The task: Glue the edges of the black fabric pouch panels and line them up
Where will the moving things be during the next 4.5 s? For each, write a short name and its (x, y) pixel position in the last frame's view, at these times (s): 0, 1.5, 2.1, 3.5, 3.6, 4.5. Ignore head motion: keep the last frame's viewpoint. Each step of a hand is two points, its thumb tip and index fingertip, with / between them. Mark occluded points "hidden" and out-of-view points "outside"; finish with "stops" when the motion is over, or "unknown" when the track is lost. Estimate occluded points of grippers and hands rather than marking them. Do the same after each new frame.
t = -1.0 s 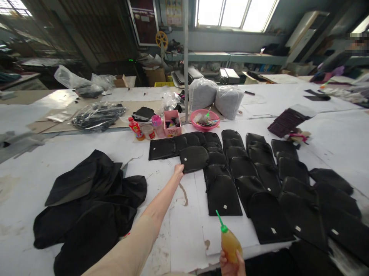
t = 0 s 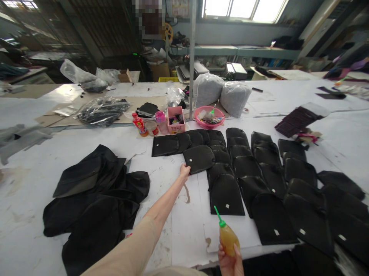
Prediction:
glue bottle with green nozzle: hidden (210, 233) (209, 236) (212, 252) (212, 252) (232, 272)
black fabric pouch panel: (137, 186) (133, 181) (165, 230) (158, 213) (159, 213) (177, 235)
left hand: (192, 168)/(190, 166) (141, 186)/(143, 185) (165, 253)/(166, 247) (162, 202)/(161, 202) (162, 201)/(161, 203) (186, 207)/(183, 207)

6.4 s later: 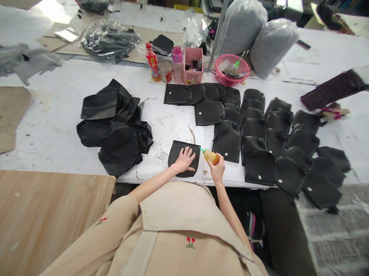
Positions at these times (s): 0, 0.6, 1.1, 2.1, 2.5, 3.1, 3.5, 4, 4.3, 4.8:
glue bottle with green nozzle: (211, 157) (211, 156) (210, 155) (210, 162) (210, 167) (209, 174) (210, 178) (209, 180) (209, 183) (207, 187)
right hand: (209, 158)/(215, 154) (209, 158)/(214, 152) (208, 157)/(213, 151) (208, 163)/(214, 158) (208, 168)/(213, 163) (208, 175)/(213, 169) (207, 179)/(213, 174) (207, 182)/(213, 176) (207, 185)/(212, 178) (206, 189)/(211, 182)

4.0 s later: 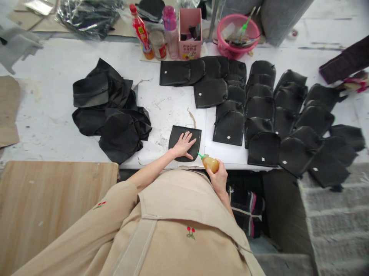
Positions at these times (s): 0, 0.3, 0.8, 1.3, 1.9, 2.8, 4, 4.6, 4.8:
glue bottle with green nozzle: (210, 163) (210, 167) (209, 170) (209, 168) (213, 169) (221, 166) (213, 163) (212, 163) (209, 164)
left hand: (192, 159)/(195, 139) (191, 159)/(195, 139) (191, 159)/(195, 139) (190, 159)/(195, 139) (191, 158)/(195, 139) (198, 151)/(195, 134) (198, 146)/(191, 131) stops
right hand: (209, 165)/(214, 159) (208, 168)/(214, 162) (207, 172)/(212, 165) (207, 171)/(212, 165) (211, 172)/(216, 165) (219, 169)/(225, 164) (210, 165)/(217, 159) (209, 165)/(216, 159) (207, 166)/(214, 159)

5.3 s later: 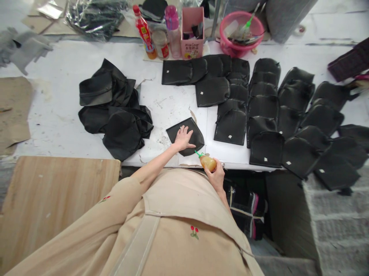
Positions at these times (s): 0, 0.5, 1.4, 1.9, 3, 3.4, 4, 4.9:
glue bottle with green nozzle: (208, 163) (205, 164) (200, 163) (202, 165) (208, 161) (209, 161) (207, 162) (193, 163)
left hand: (194, 147)/(191, 132) (188, 151)/(190, 136) (188, 150)/(189, 136) (189, 149)/(190, 136) (196, 141)/(190, 133) (195, 141)/(190, 133) (195, 141)/(189, 133) (191, 141)/(187, 133)
right hand: (206, 166)/(212, 159) (203, 167)/(208, 159) (199, 167)/(203, 158) (200, 168)/(204, 159) (206, 163)/(213, 156) (207, 164)/(213, 157) (204, 165)/(212, 159) (191, 166)/(198, 159)

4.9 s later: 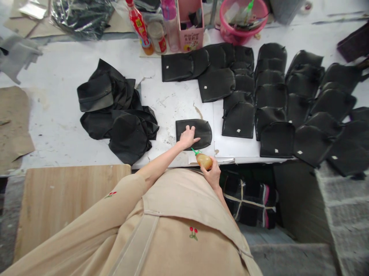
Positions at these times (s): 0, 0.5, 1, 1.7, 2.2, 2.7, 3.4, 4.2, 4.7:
glue bottle with green nozzle: (204, 161) (197, 161) (192, 159) (220, 160) (225, 160) (223, 157) (221, 152) (215, 142) (217, 142)
black fabric pouch panel: (194, 134) (194, 134) (194, 134) (192, 136) (194, 103) (202, 74) (200, 90) stops
black fabric pouch panel: hidden hidden hidden (151, 123) (151, 123) (151, 123) (151, 123) (149, 120) (166, 131)
left hand: (199, 139)/(194, 131) (191, 136)/(190, 134) (178, 139)/(177, 140) (179, 137)/(174, 139) (184, 101)/(178, 104) (194, 73)/(188, 78) (187, 92)/(182, 93) (157, 127)/(157, 125) (177, 140)/(181, 138)
right hand: (202, 164)/(208, 157) (195, 164)/(201, 156) (191, 163)/(195, 155) (226, 162)/(220, 156) (229, 161)/(226, 158) (227, 159)/(226, 157) (224, 152)/(223, 152) (218, 142)/(216, 142) (219, 142)/(216, 141)

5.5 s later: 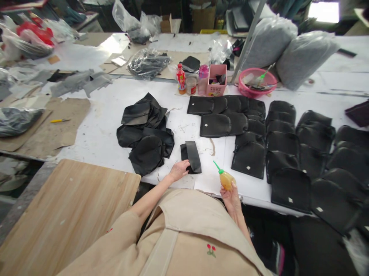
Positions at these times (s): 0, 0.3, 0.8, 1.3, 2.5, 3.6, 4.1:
glue bottle with green nozzle: (227, 181) (228, 182) (229, 179) (217, 163) (219, 157) (233, 178) (231, 173)
black fabric pouch panel: (191, 157) (192, 157) (194, 159) (198, 169) (190, 157) (194, 165) (195, 166)
left hand: (188, 171)/(191, 166) (194, 175)/(200, 161) (196, 165)/(201, 162) (195, 171)/(199, 171) (193, 152)/(191, 151) (200, 155)/(201, 150) (207, 177)/(207, 159)
right hand: (231, 181)/(227, 179) (232, 182)/(229, 180) (233, 181)/(229, 177) (221, 162)/(217, 159) (222, 157)/(220, 156) (235, 181)/(233, 176) (234, 174)/(233, 171)

